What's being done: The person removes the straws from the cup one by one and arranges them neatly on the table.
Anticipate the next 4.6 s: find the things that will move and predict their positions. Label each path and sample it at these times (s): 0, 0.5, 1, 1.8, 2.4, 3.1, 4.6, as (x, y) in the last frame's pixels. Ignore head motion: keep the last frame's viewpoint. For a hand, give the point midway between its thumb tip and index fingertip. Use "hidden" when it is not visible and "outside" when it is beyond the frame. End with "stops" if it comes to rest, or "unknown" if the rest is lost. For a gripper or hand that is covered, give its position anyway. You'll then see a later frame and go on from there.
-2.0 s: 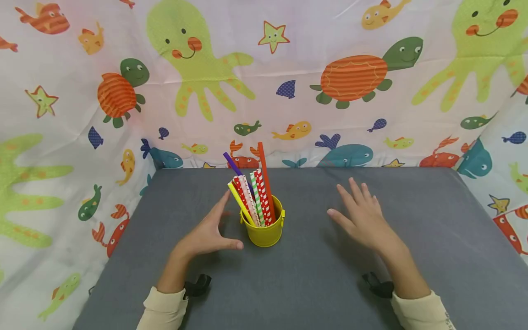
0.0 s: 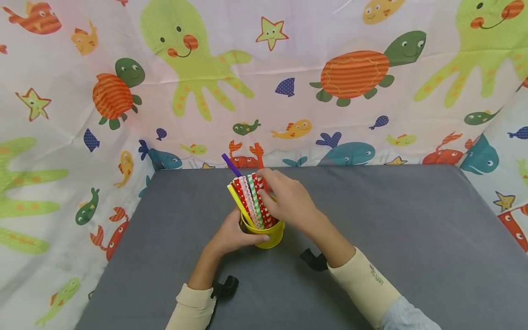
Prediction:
red and white striped straw: (266, 207) (269, 207) (266, 213) (279, 200) (289, 176) (298, 168) (299, 189)
right hand: (261, 185) (267, 188) (268, 219) (278, 198) (290, 178) (298, 169) (300, 193)

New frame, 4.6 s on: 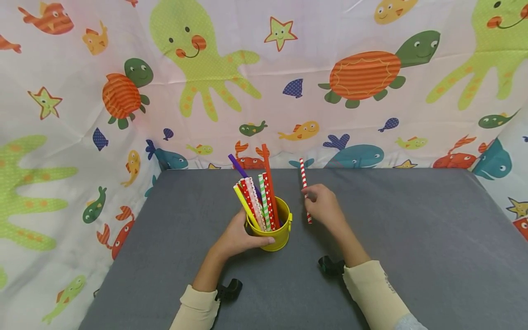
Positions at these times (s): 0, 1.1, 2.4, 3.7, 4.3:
right hand: (306, 196) (302, 205) (266, 185) (264, 233) (271, 222)

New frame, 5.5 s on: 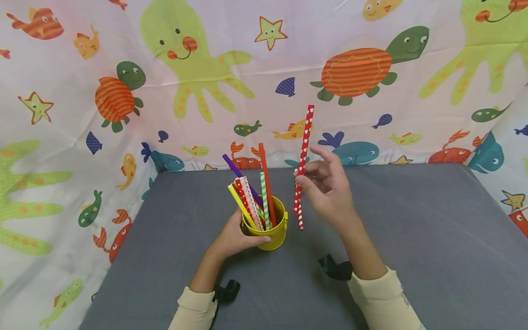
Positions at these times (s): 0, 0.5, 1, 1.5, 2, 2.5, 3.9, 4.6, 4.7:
red straw with white hearts: (304, 158) (324, 154) (322, 164) (320, 173) (318, 183) (314, 191) (314, 197) stops
right hand: (305, 166) (322, 158) (324, 163) (318, 176) (317, 183) (313, 193) (310, 199) (305, 189) (300, 187)

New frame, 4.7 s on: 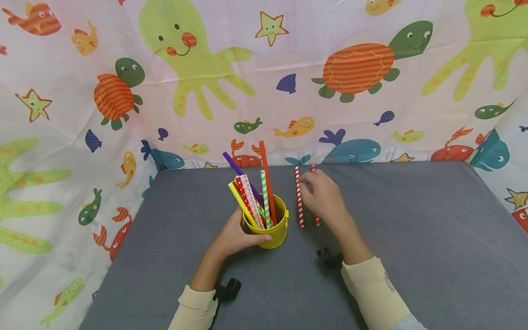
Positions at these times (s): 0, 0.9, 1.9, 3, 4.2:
green and white striped straw: (266, 204) (266, 199) (261, 212) (267, 202) (306, 161)
right hand: (301, 185) (262, 187) (261, 214) (267, 212) (306, 163)

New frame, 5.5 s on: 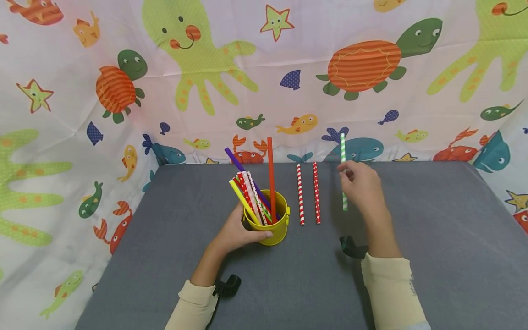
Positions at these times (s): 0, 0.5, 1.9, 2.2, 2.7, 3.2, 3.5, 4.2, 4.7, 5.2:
green and white striped straw: (344, 172) (338, 185) (334, 192) stops
yellow straw: (248, 207) (248, 207) (248, 207) (248, 207) (248, 207) (248, 207) (248, 207) (248, 207) (253, 205) (274, 197)
right hand: (341, 172) (336, 185) (333, 189) (318, 182) (280, 182) (252, 194) (244, 198) (242, 200) (246, 195) (260, 189)

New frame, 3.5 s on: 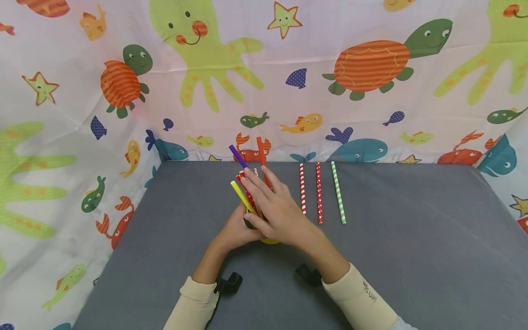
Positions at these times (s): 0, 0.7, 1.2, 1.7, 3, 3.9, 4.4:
yellow straw: (248, 204) (248, 204) (256, 203) (278, 196) (272, 200) (314, 161) (336, 176)
right hand: (247, 196) (245, 199) (250, 193) (264, 187) (271, 208) (311, 162) (335, 170)

